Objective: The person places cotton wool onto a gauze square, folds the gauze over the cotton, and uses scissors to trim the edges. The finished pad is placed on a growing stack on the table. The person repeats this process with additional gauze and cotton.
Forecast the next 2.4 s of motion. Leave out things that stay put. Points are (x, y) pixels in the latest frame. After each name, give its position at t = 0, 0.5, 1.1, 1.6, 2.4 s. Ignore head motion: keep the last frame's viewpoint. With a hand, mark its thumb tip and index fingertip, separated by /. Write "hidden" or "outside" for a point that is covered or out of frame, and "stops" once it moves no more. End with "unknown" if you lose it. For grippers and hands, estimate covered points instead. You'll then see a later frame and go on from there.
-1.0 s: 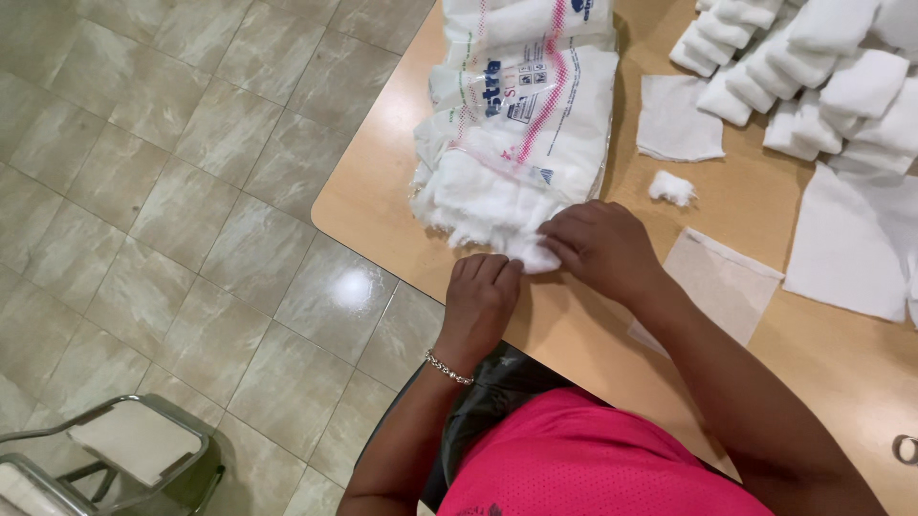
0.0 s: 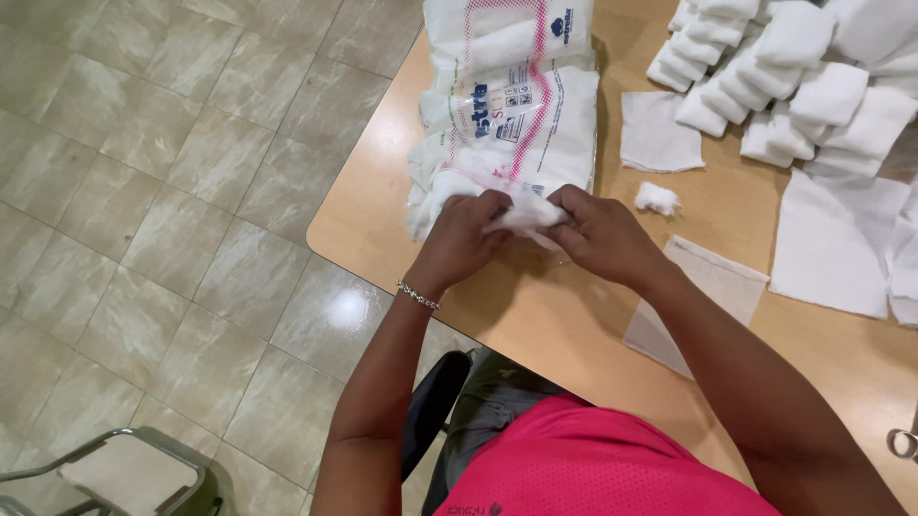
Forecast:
piece of white cotton wool: (528, 214) (545, 211) (557, 214) (612, 221) (641, 287)
left hand: (507, 236)/(507, 207) (522, 238)/(519, 223) (546, 250)/(538, 210) (603, 267)/(575, 208) (638, 278)/(632, 273)
right hand: (548, 230)/(550, 213) (543, 221)/(539, 208) (568, 241)/(569, 199) (629, 250)/(639, 227) (686, 288)/(681, 280)

